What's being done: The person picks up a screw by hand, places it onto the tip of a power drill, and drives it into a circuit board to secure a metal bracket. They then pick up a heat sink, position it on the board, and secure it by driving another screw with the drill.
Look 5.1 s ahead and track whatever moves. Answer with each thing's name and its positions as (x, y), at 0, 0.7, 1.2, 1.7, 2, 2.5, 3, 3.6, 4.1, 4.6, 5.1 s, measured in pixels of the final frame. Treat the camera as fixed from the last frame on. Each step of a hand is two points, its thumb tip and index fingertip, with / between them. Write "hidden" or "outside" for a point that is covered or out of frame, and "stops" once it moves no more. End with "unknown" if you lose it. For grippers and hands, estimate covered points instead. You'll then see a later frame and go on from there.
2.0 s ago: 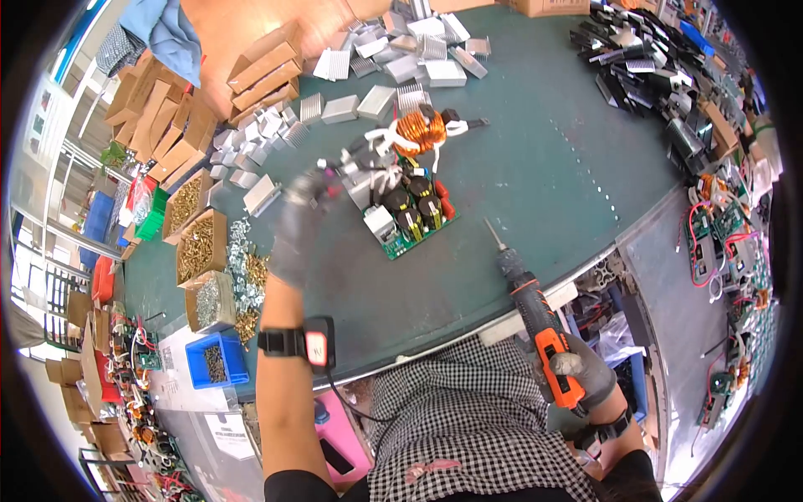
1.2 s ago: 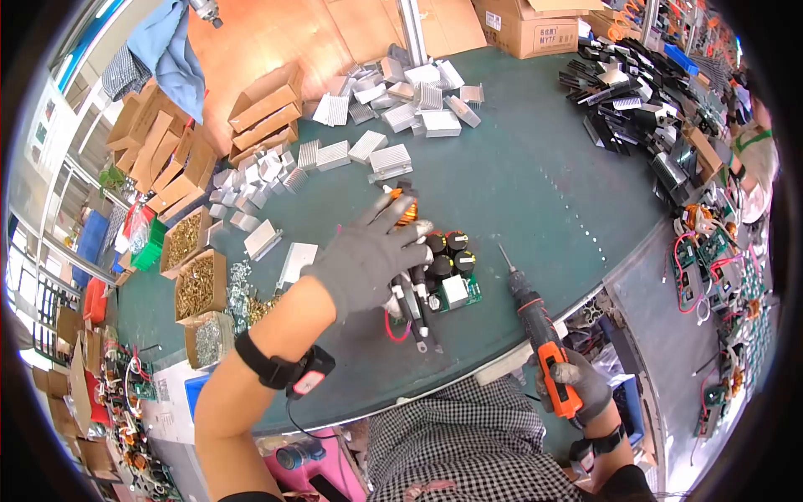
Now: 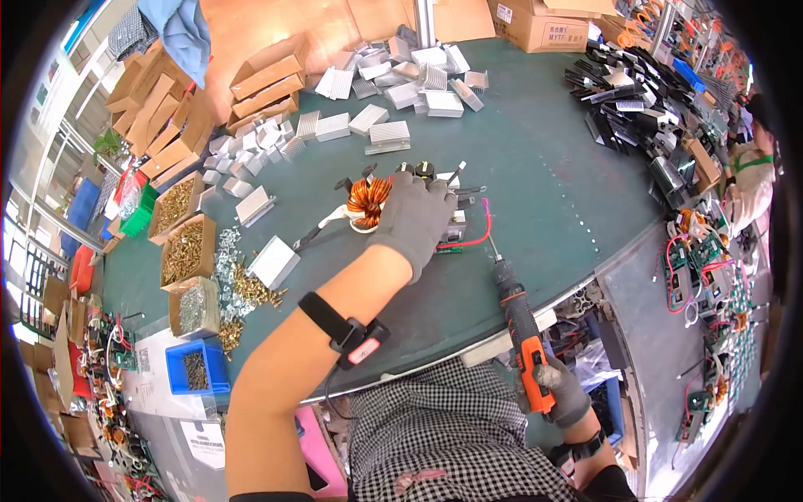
orange and black power drill: (522, 326) (513, 346) (491, 362) (442, 376) (440, 375) (439, 374) (439, 374) (431, 393) (447, 398) (452, 396) (463, 387)
aluminum heat sink: (274, 262) (278, 209) (282, 182) (303, 171) stops
brass screw: hidden hidden hidden hidden hidden hidden hidden hidden (344, 323) (355, 316) (376, 301)
left hand: (424, 225)/(436, 201) (312, 265)/(284, 216) (238, 209)/(228, 179) (216, 258)/(217, 252) (235, 259)/(234, 253) (227, 328)/(226, 320) (210, 323)/(208, 316) (262, 318)/(263, 317) (334, 314)/(348, 321) (348, 310)/(355, 313) (367, 287)/(379, 290)
right hand: (542, 371)/(521, 363) (531, 394)/(519, 378) (505, 420)/(503, 390) (465, 426)/(466, 403) (461, 427)/(461, 400) (458, 428)/(460, 397) (461, 427)/(460, 395) (456, 448)/(458, 410) (470, 453)/(467, 414) (473, 451)/(474, 408) (480, 449)/(490, 399)

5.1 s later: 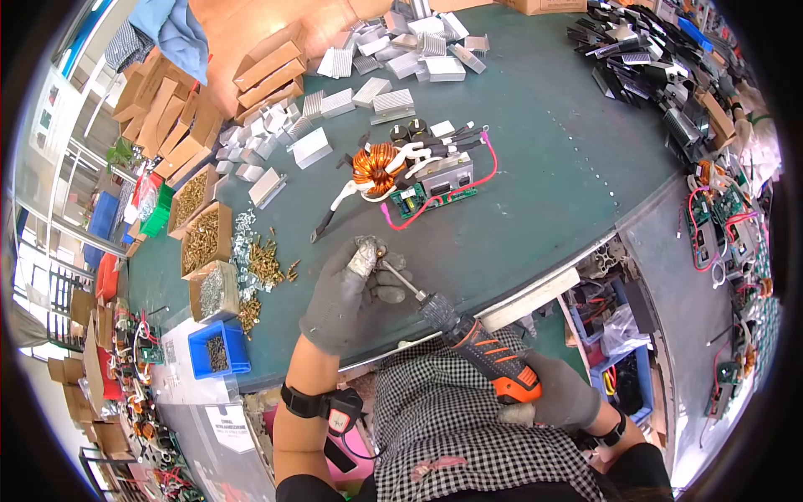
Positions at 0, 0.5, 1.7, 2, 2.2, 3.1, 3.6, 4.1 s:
orange and black power drill: (481, 351) (487, 346) (497, 302) (498, 299) (496, 296) (487, 297) (501, 315) (499, 309)
circuit board with copper coil and wires: (414, 171) (414, 171) (421, 170) (423, 171) (423, 169) (423, 168) (407, 168) (357, 192)
brass screw: (381, 260) (386, 253) (449, 197) (451, 194) (453, 193) (454, 190) hidden hidden
left hand: (370, 244)/(386, 250) (376, 244)/(392, 250) (427, 189)/(435, 148) (427, 184)/(437, 151) (428, 181)/(437, 152) (427, 180)/(436, 152) (419, 179)/(417, 159) (406, 237)/(403, 208)
right hand: (499, 419)/(511, 365) (502, 415)/(513, 361) (503, 345)/(498, 343) (505, 341)/(496, 340) (502, 338)/(491, 338) (480, 341)/(478, 333) (509, 369)/(506, 355) (516, 365)/(508, 347)

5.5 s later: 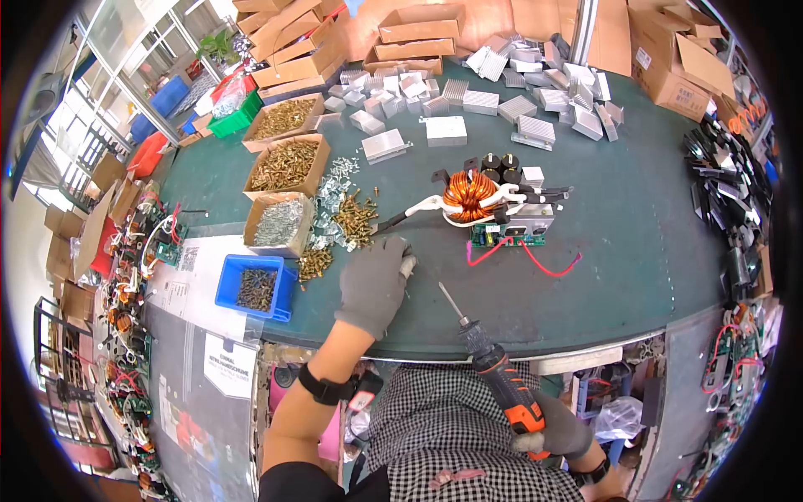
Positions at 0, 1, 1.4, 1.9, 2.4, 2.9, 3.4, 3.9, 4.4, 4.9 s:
orange and black power drill: (504, 383) (506, 386) (503, 373) (507, 383) (519, 390) (536, 394) (541, 394) (546, 354) (553, 352) (549, 345)
brass screw: hidden (426, 286) (436, 260) (440, 272) (457, 277) (480, 274) (511, 274) (548, 244) stops
small metal bracket: hidden hidden hidden hidden (463, 265) (486, 261) (512, 269) (548, 240) stops
left hand: (413, 260)/(403, 248) (422, 277)/(431, 279) (372, 252)/(361, 241) (334, 239)/(326, 231) (454, 275)/(456, 253) (474, 272)/(482, 257) (499, 288)/(508, 269) (529, 232)/(552, 194) (528, 219)/(541, 198) (524, 226)/(542, 195)
right hand: (507, 448)/(513, 406) (532, 437)/(511, 422) (507, 442)/(512, 409) (508, 448)/(513, 412) (520, 451)/(526, 413) (535, 456)/(539, 416) (537, 452)/(538, 421) (530, 399)/(533, 379) (544, 393)/(536, 383) (539, 388)/(534, 378)

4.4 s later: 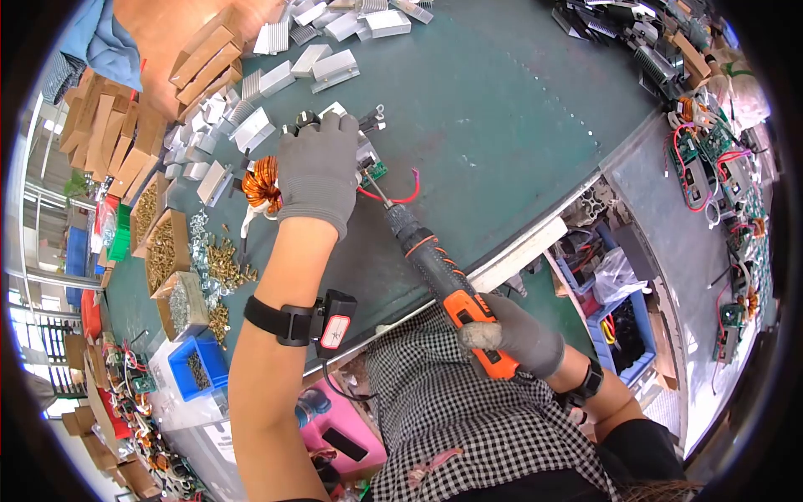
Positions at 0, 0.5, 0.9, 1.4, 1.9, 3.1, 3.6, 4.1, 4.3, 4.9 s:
orange and black power drill: (448, 284) (441, 278) (467, 283) (489, 260) (412, 322) (433, 358) (442, 352) (423, 306) (420, 304) (414, 293)
brass screw: hidden hidden hidden hidden hidden (278, 294) (304, 262) (313, 199) (315, 201) (317, 193)
left hand: (342, 162)/(339, 134) (346, 170)/(341, 130) (326, 161)/(311, 112) (172, 288)/(163, 280) (201, 238)/(199, 233) (258, 284)/(289, 293) (274, 262)/(273, 264) (292, 210)/(273, 150) (296, 212)/(280, 160) (300, 206)/(291, 161)
right hand: (458, 339)/(455, 323) (449, 335)/(451, 318) (492, 352)/(486, 322) (520, 359)/(498, 305) (449, 382)/(445, 343) (472, 429)/(465, 375) (476, 425)/(472, 362) (443, 383)/(445, 343) (440, 380)/(443, 340) (432, 371)/(436, 323)

